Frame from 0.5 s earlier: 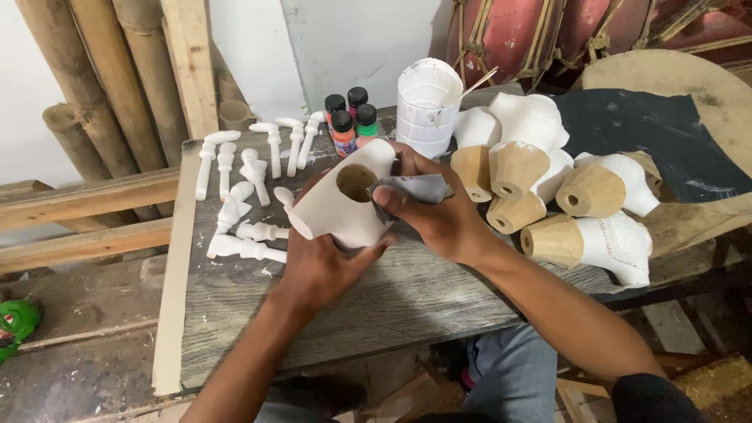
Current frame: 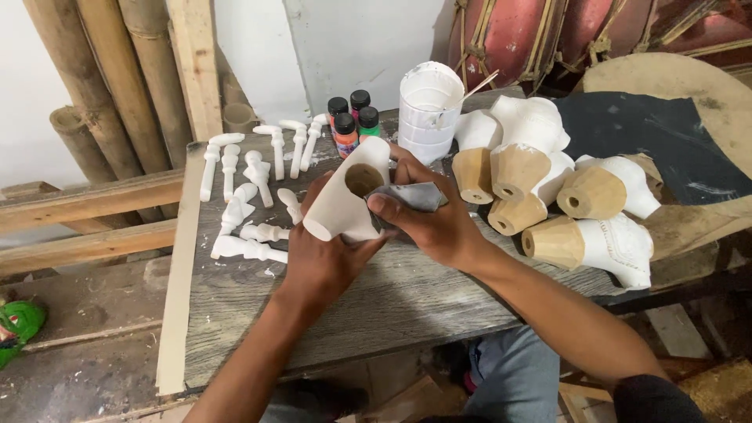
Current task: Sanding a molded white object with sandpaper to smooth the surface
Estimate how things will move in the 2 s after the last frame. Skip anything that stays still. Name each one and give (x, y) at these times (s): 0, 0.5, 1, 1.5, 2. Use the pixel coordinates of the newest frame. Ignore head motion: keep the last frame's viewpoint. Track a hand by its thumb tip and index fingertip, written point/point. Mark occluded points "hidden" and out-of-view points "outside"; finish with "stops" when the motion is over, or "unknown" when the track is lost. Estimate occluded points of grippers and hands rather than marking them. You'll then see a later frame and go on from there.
white molded puppet torso: (347, 197) (355, 202) (339, 195) (343, 199) (331, 192)
left hand: (396, 223)/(342, 180) (402, 237)/(334, 180) (389, 232)/(338, 173) (385, 219)/(336, 185) (374, 225)/(341, 252)
right hand: (371, 199)/(399, 209) (373, 210)/(403, 218) (371, 209)/(375, 147) (369, 201)/(396, 214) (366, 210)/(395, 214)

